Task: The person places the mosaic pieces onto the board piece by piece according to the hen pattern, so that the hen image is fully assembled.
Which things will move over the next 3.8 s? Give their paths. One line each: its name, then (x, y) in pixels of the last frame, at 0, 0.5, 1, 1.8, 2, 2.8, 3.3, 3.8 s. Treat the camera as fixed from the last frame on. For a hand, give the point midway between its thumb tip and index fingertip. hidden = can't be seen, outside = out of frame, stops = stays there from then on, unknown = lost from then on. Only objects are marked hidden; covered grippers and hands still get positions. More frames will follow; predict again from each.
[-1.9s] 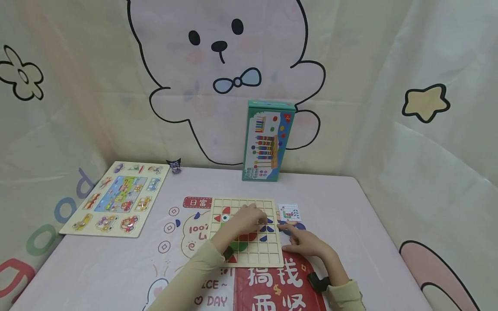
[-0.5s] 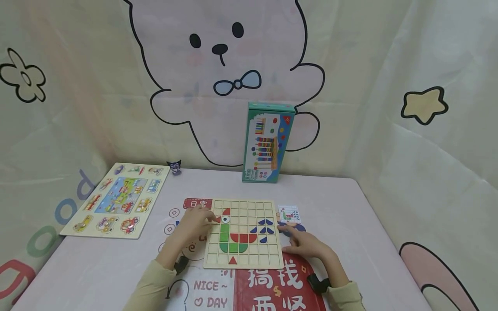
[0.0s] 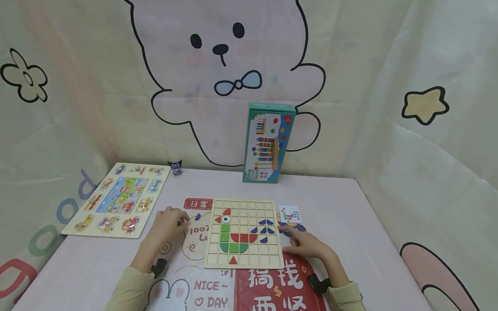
blue semicircle mosaic piece: (178, 223) (178, 223) (180, 223) (201, 223) (209, 224) (235, 229) (252, 231) hidden
left hand: (191, 224) (178, 227) (183, 226) (203, 226) (212, 226) (239, 232) (255, 234) (269, 238)

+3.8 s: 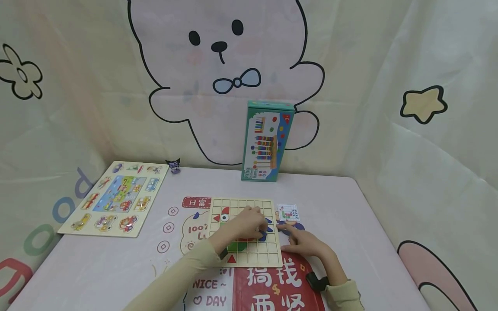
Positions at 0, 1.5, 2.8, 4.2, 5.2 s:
blue semicircle mosaic piece: (196, 215) (196, 215) hidden (200, 216) (222, 224)
left hand: (268, 237) (274, 241) (231, 226) (202, 219) (225, 225)

